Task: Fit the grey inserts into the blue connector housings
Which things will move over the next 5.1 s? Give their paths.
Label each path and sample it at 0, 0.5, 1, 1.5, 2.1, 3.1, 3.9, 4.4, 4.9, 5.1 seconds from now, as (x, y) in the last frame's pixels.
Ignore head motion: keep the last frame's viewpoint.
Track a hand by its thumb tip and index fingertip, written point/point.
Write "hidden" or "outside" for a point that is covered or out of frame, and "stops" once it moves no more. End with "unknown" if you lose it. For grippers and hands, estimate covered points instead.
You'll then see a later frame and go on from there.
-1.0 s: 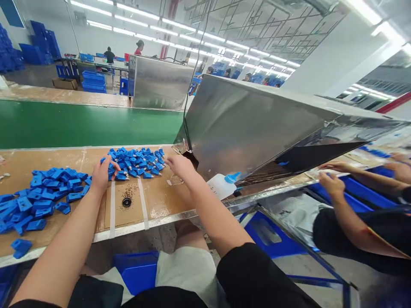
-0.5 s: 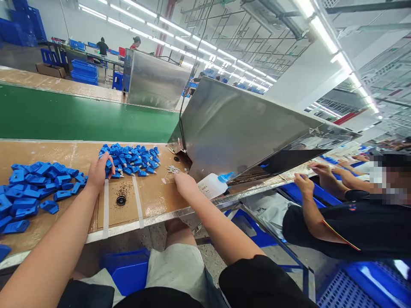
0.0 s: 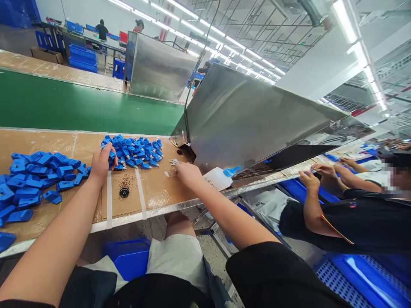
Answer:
blue connector housing: (112, 156) (112, 156) (115, 158) (117, 159) (120, 160) (113, 152) (111, 152) (114, 157) (117, 162) (115, 161)
small grey insert: hidden (138, 183) (124, 193) (130, 162) (125, 162) hidden hidden hidden hidden hidden
small grey insert: hidden hidden hidden hidden hidden hidden (128, 190) (124, 194) (129, 161) (129, 161)
left hand: (111, 143)/(114, 155) (109, 143)/(114, 154) (116, 146)/(116, 155) (120, 149)/(119, 164) (120, 151)/(118, 167) (119, 150)/(120, 147) (109, 142)/(113, 149) (118, 148)/(113, 151) (122, 153)/(118, 164) (121, 152)/(116, 163)
right hand: (181, 172)/(179, 172) (142, 184)/(139, 184) (127, 194)/(125, 195) (135, 163)/(131, 161) (127, 164)/(128, 168) (172, 157)/(169, 157) (129, 188)/(130, 187) (126, 192)/(126, 194) (134, 159)/(134, 160) (134, 160)/(133, 161)

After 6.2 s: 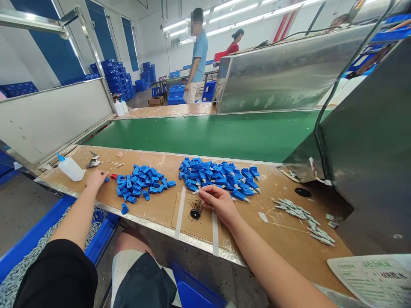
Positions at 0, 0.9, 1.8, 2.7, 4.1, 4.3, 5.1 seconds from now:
blue connector housing: hidden outside (183, 196) (186, 194) hidden hidden hidden
small grey insert: (196, 192) (197, 193) (191, 197) (191, 194) (198, 190) (197, 186) (198, 209)
left hand: (111, 171)/(105, 174) outside/(184, 304) (182, 188)/(180, 198) (183, 185)/(182, 196) (112, 162)/(111, 162) (119, 155)/(120, 155) (110, 178)/(113, 172)
right hand: (199, 191)/(199, 193) (200, 192)/(200, 193) (191, 197)/(191, 198) (195, 196)/(192, 198) (202, 188)/(199, 194) (202, 188)/(200, 191) (197, 208)/(198, 205)

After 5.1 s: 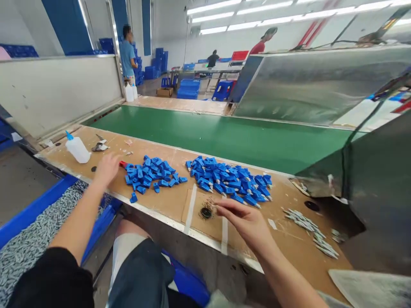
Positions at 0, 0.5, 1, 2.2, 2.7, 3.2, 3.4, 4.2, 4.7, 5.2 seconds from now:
blue connector housing: (117, 162) (120, 161) (190, 219) (201, 218) (205, 229) (199, 225) (200, 218) (208, 217) (213, 214) (212, 213)
small grey insert: (213, 206) (205, 207) (210, 216) hidden (220, 233) (207, 230) (204, 222) hidden hidden hidden
left hand: (118, 164)/(120, 158) (124, 164)/(119, 158) (191, 225)/(193, 217) (206, 224)/(204, 217) (214, 233)/(209, 228) (204, 217)/(202, 219) (201, 213)/(204, 212) (209, 212)/(212, 215) (213, 210)/(216, 213) (213, 207)/(214, 208)
right hand: (213, 205)/(211, 202) (212, 213)/(206, 212) (215, 217)/(215, 216) (221, 222)/(214, 222) (224, 236)/(220, 236) (213, 237)/(208, 234) (210, 229)/(208, 230) (214, 230)/(208, 226) (218, 228)/(210, 222) (215, 224)/(210, 222)

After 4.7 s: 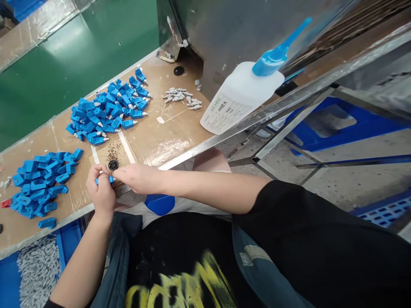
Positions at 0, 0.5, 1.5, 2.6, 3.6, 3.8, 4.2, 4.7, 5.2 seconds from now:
blue connector housing: (48, 223) (48, 223) (48, 223) (83, 198) (110, 193) (112, 192) (115, 190) (109, 192) (107, 194)
small grey insert: hidden hidden hidden (113, 171) (113, 191) (116, 191) (117, 190) (114, 185) (113, 191)
left hand: (106, 175)/(109, 176) (104, 173)/(106, 172) (2, 165)/(6, 157) (85, 198)/(89, 193) (113, 198)/(117, 190) (113, 197)/(116, 188) (116, 196)/(119, 186) (112, 197)/(113, 188) (111, 198)/(112, 190)
right hand: (127, 180)/(118, 182) (122, 180)/(118, 182) (157, 112)/(157, 112) (113, 171)/(116, 171) (115, 189)/(115, 189) (118, 188)/(117, 190) (119, 190)/(120, 191) (117, 186)/(113, 183) (116, 191)/(112, 188)

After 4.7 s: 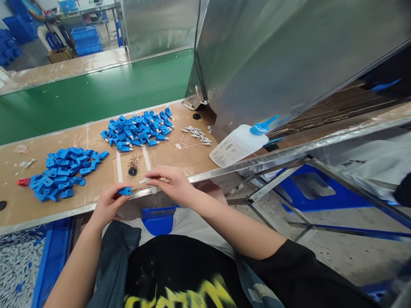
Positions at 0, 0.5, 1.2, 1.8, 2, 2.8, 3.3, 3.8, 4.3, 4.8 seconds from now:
blue connector housing: (125, 191) (124, 192) (126, 193) (143, 207) (149, 218) (120, 212) (127, 212) (129, 212) (125, 204) (128, 200)
small grey insert: (144, 181) (140, 186) (138, 191) (118, 175) (131, 162) (143, 197) (140, 209) (138, 213) (135, 205) (134, 201)
left hand: (129, 194)/(130, 187) (129, 195)/(129, 189) (132, 196)/(129, 190) (146, 212)/(148, 207) (151, 221)/(156, 213) (130, 214)/(127, 207) (125, 208)/(130, 215) (128, 202)/(130, 209) (128, 190)/(127, 202) (126, 187)/(129, 199)
right hand: (147, 181)/(143, 179) (143, 186)/(139, 183) (143, 193)/(147, 196) (123, 179)/(128, 183) (134, 165)/(137, 170) (143, 200)/(148, 204) (144, 212)/(149, 214) (142, 215)/(150, 219) (142, 210)/(147, 211) (139, 204)/(144, 205)

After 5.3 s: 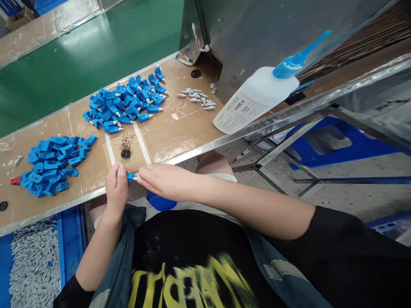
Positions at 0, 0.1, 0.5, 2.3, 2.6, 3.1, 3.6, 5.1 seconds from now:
blue connector housing: (128, 177) (128, 176) (126, 176) (127, 170) (141, 127) stops
blue connector housing: (91, 140) (91, 140) (91, 140) (91, 140) (89, 143) (99, 155) (110, 159) (129, 166)
small grey insert: (136, 178) (136, 177) (132, 176) (137, 170) (149, 129) (151, 125) stops
small grey insert: hidden hidden hidden hidden hidden hidden (127, 154) (133, 162)
left hand: (123, 165)/(128, 176) (122, 165)/(128, 176) (119, 165)/(126, 175) (112, 168)/(109, 156) (91, 149)/(84, 145) (98, 160)/(94, 154) (104, 167)/(106, 159) (127, 170)/(127, 164)
right hand: (138, 184)/(145, 185) (137, 182)/(145, 184) (131, 180)/(138, 183) (140, 170)/(143, 171) (153, 132)/(161, 132) (172, 98)/(174, 98) (127, 153)/(127, 154) (135, 163)/(138, 164)

